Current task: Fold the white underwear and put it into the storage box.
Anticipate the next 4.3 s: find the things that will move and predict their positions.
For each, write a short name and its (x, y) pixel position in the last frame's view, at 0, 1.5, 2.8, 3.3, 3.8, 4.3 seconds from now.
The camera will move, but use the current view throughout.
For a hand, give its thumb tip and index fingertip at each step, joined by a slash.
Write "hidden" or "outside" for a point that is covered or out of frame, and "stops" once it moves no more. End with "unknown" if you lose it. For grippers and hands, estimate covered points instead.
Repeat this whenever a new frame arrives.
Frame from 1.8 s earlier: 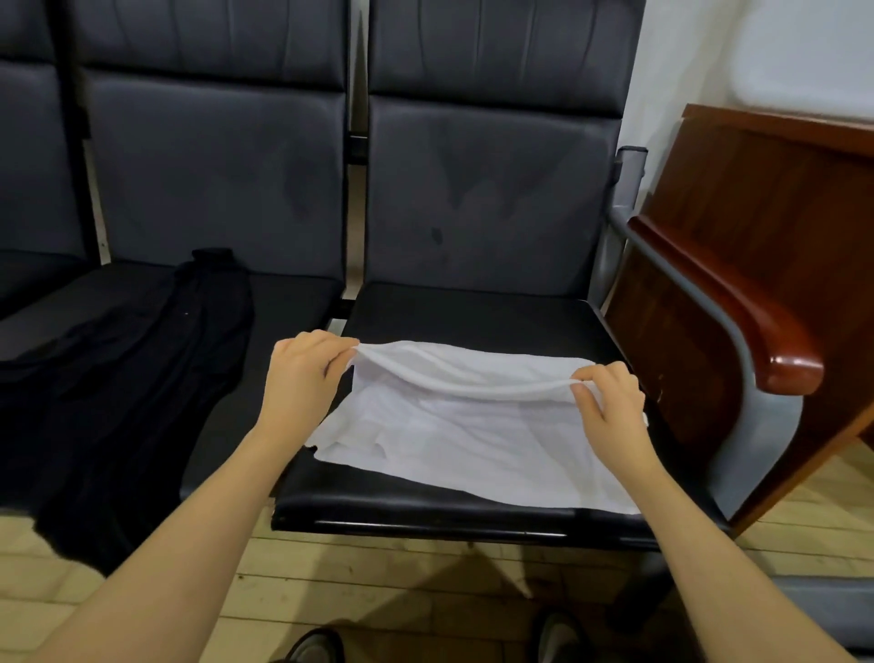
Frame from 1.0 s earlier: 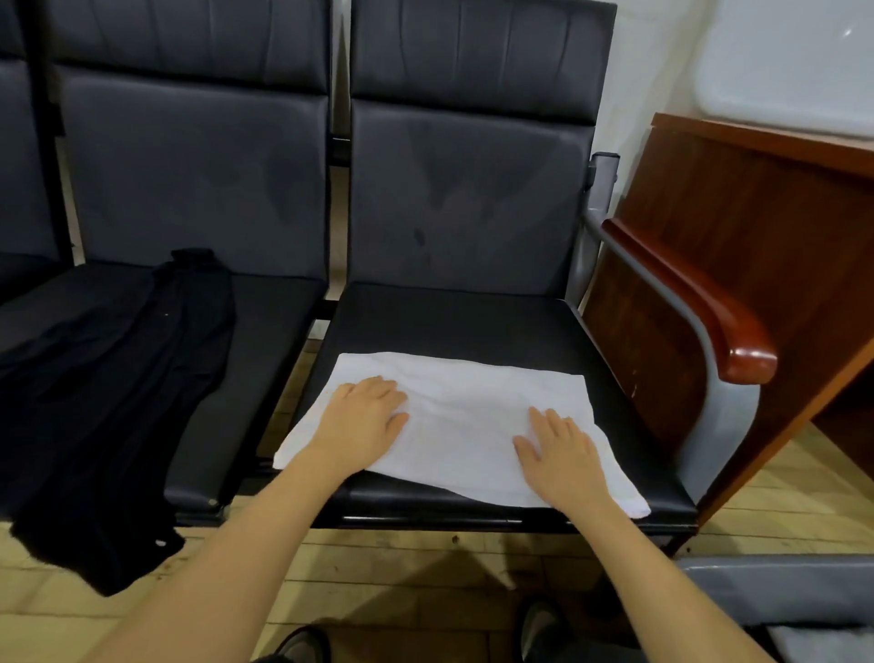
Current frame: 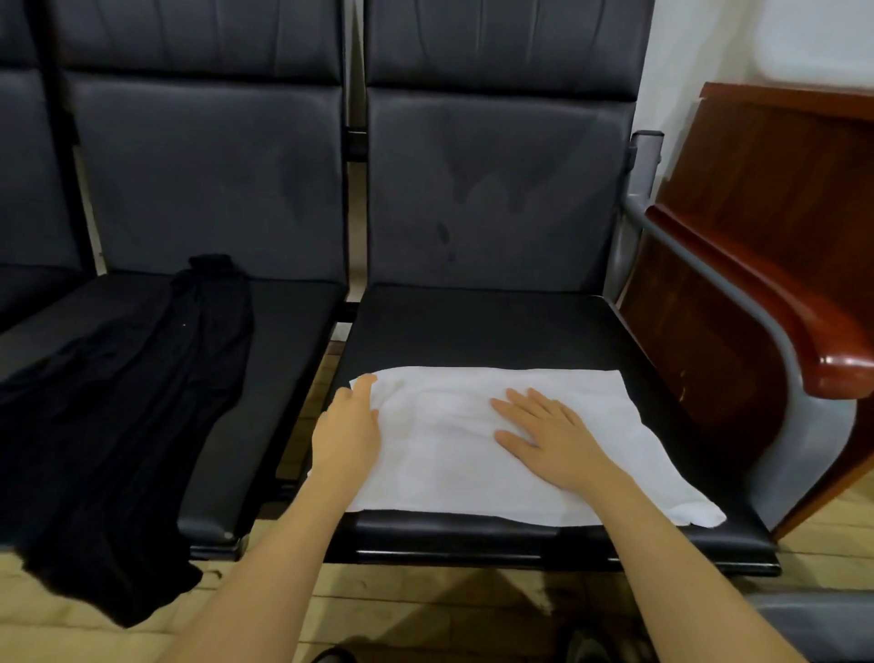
white underwear: (485, 444) (519, 464) (520, 454) (540, 455) (534, 453) (547, 460)
left hand: (373, 402)/(369, 370) (483, 372)/(486, 350) (487, 446)/(490, 417) (527, 530)/(509, 464) (499, 514)/(497, 505) (510, 478)/(502, 464)
right hand: (500, 429)/(493, 395) (565, 391)/(569, 391) (515, 425)/(515, 408) (619, 444)/(608, 465) (613, 511)/(607, 474) (637, 476)/(624, 460)

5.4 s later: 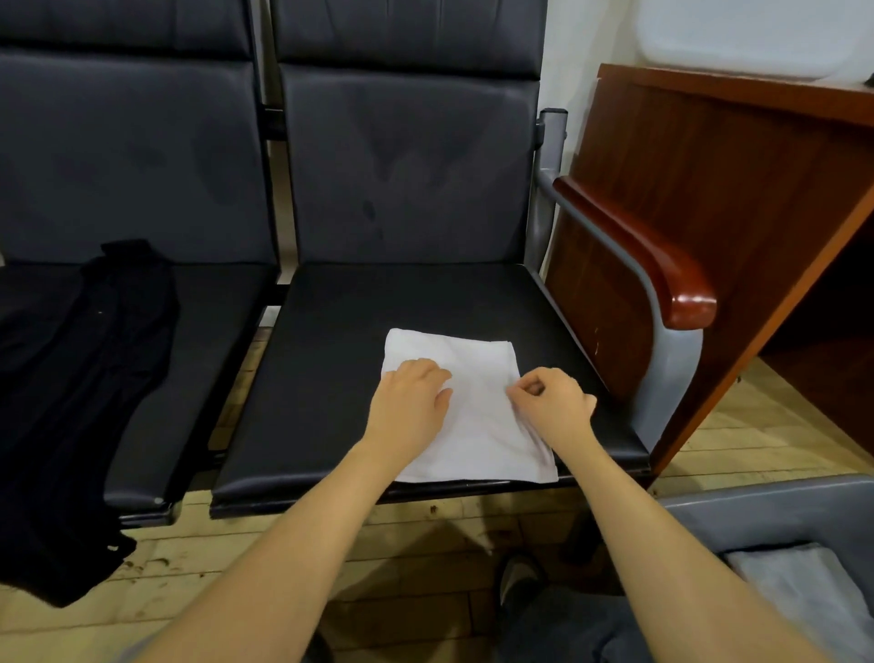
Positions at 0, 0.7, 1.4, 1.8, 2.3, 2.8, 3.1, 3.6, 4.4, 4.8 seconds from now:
white underwear: (467, 407) (484, 405) (470, 418) (457, 409) (483, 398) (828, 465) outside outside (826, 618) (869, 616)
left hand: (447, 382)/(450, 362) (485, 398)/(474, 362) (455, 371)/(443, 338) (422, 367)/(411, 331) (435, 346)/(440, 319) (746, 357)/(756, 321) outside (868, 617)/(862, 583) (791, 616)/(776, 573) (845, 579)/(845, 545)
right hand: (512, 383)/(516, 388) (533, 378)/(534, 381) (516, 336)/(521, 340) (497, 360)/(527, 359) (539, 348)/(554, 331) outside outside outside (856, 632)/(873, 626) outside

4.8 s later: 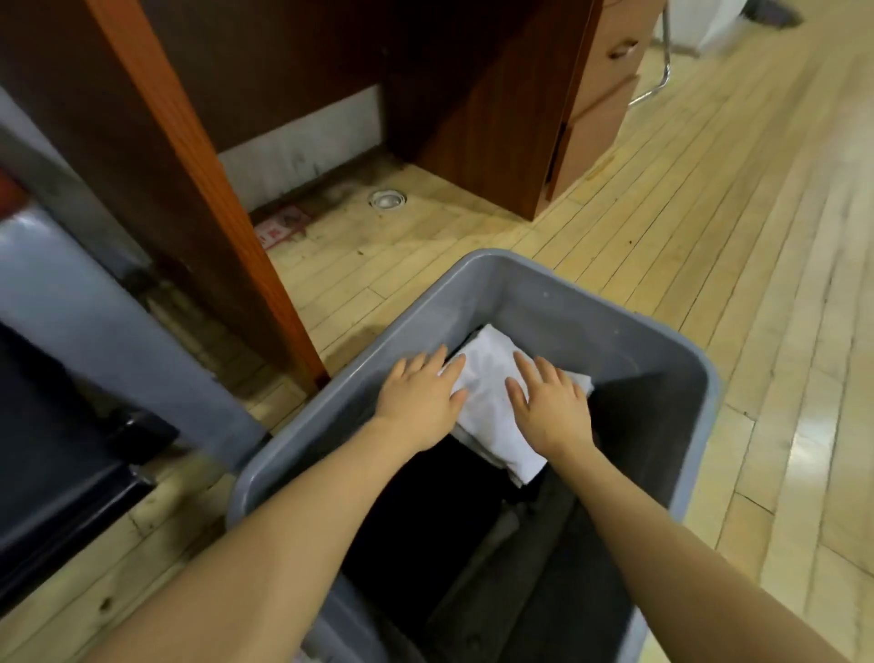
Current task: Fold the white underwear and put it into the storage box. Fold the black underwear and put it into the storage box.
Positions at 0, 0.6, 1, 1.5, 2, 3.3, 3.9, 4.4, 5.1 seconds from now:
left hand: (465, 383)/(461, 344) outside unknown
right hand: (510, 376)/(520, 348) (106, 390)/(136, 330) unknown

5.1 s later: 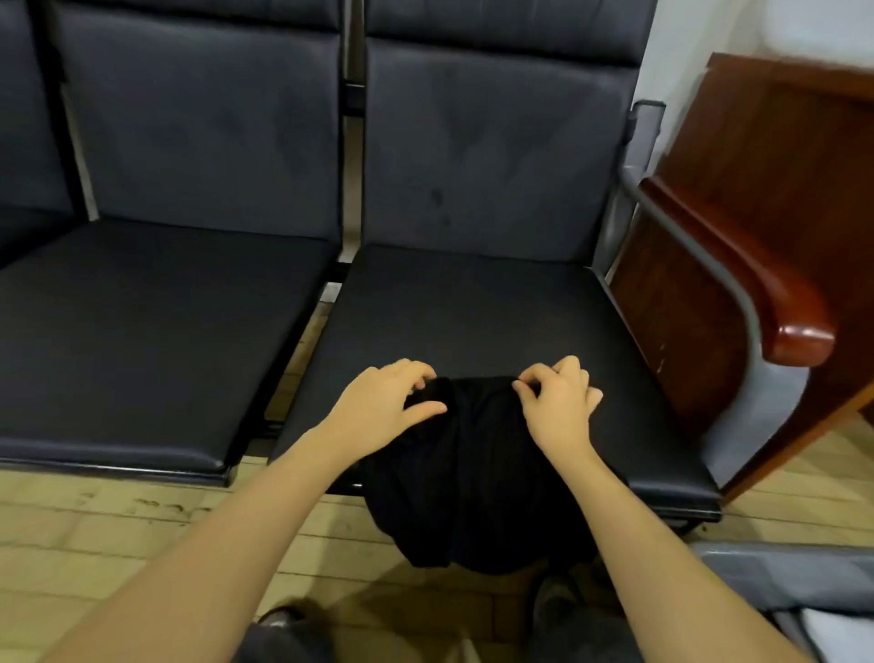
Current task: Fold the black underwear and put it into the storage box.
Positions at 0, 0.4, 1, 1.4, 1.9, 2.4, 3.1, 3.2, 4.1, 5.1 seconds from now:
black underwear: (471, 472) (460, 485) (446, 471) (447, 469) (513, 493) (519, 476) (464, 462) (466, 459) (492, 466) (452, 482)
left hand: (445, 403)/(436, 374) (404, 414)/(404, 377) (376, 345)/(390, 347) (381, 330)/(392, 327) (540, 386)/(536, 357) (513, 342)/(525, 346) (438, 314)/(447, 317) (438, 315)/(441, 322) (494, 327)/(501, 322) (379, 358)/(402, 336)
right hand: (520, 379)/(523, 380) (439, 413)/(458, 395) (463, 386)/(466, 385) (506, 385)/(479, 385) (557, 385)/(563, 360) (556, 397)/(561, 366) (516, 406)/(525, 408) (533, 384)/(532, 385) (528, 411)/(534, 356) (594, 373)/(587, 352)

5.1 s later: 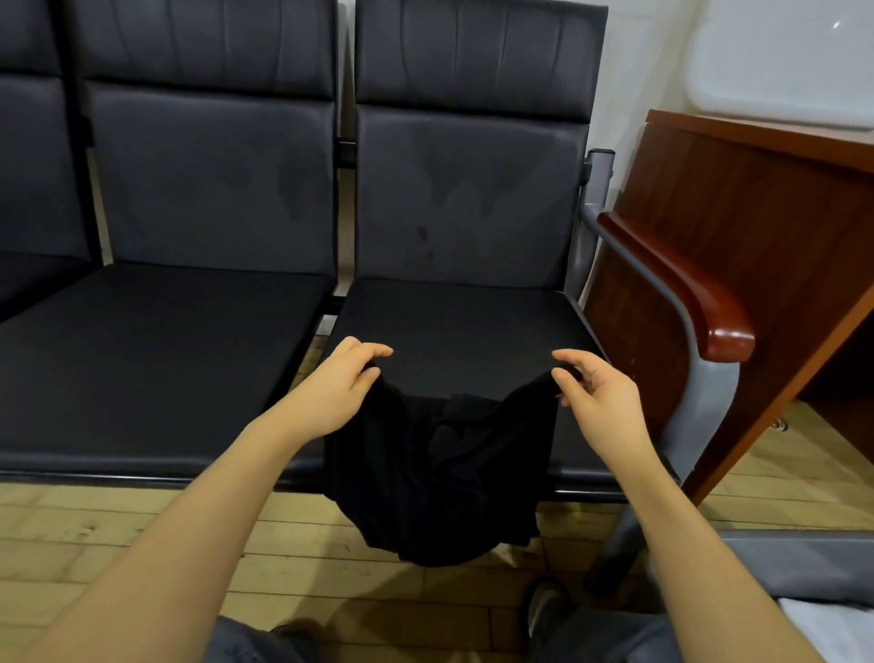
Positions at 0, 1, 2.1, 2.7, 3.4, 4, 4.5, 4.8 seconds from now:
black underwear: (440, 465) (469, 371) (483, 452) (481, 447) (499, 503) (468, 453) (460, 461) (462, 460)
left hand: (375, 366)/(394, 348) (324, 84)/(343, 72) (374, 294)/(355, 276) (343, 271)/(327, 280) (345, 362)/(330, 348) (372, 335)/(369, 333) (372, 361)/(392, 352) (400, 366)/(398, 364)
right hand: (556, 371)/(549, 354) (781, 88)/(743, 60) (681, 310)/(707, 262) (702, 311)/(701, 310) (722, 348)/(701, 362) (576, 359)/(581, 359) (556, 378)/(554, 375) (541, 382)/(542, 377)

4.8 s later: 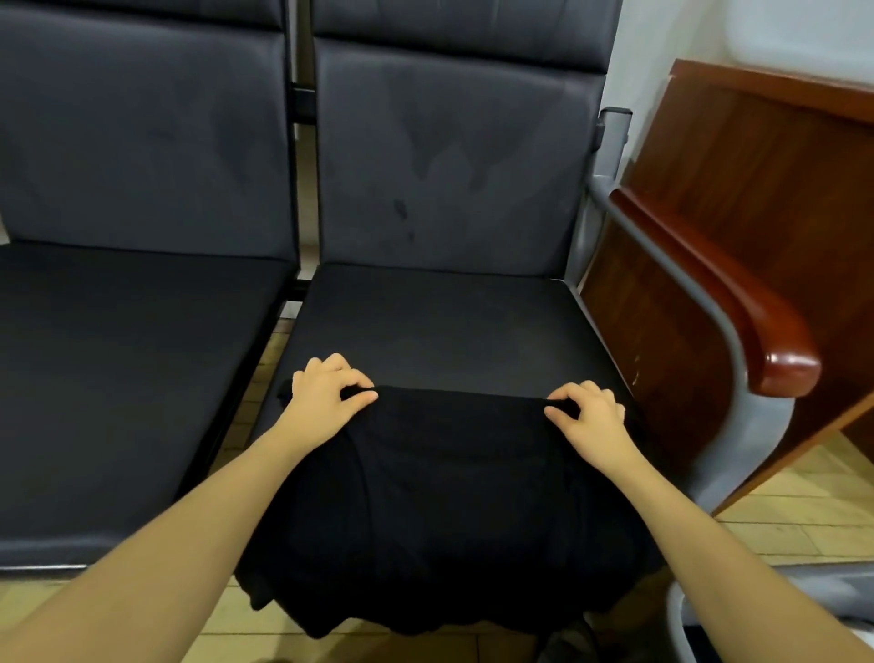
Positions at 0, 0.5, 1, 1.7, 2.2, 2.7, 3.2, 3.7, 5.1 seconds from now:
black underwear: (451, 506) (459, 439) (462, 420) (459, 452) (457, 450) (461, 489) (448, 472) (430, 468) (429, 477)
left hand: (373, 387)/(371, 384) (391, 262)/(388, 262) (386, 244)/(373, 256) (344, 445)/(337, 454) (438, 475)/(420, 422) (511, 448)/(497, 407) (573, 445)/(576, 405) (538, 434)/(534, 386) (299, 406)/(297, 362)
right hand: (546, 405)/(546, 398) (540, 282)/(537, 281) (561, 277)/(563, 278) (577, 462)/(570, 469) (499, 474)/(510, 426) (565, 431)/(567, 408) (622, 403)/(611, 383) (584, 401)/(579, 373) (415, 440)/(419, 399)

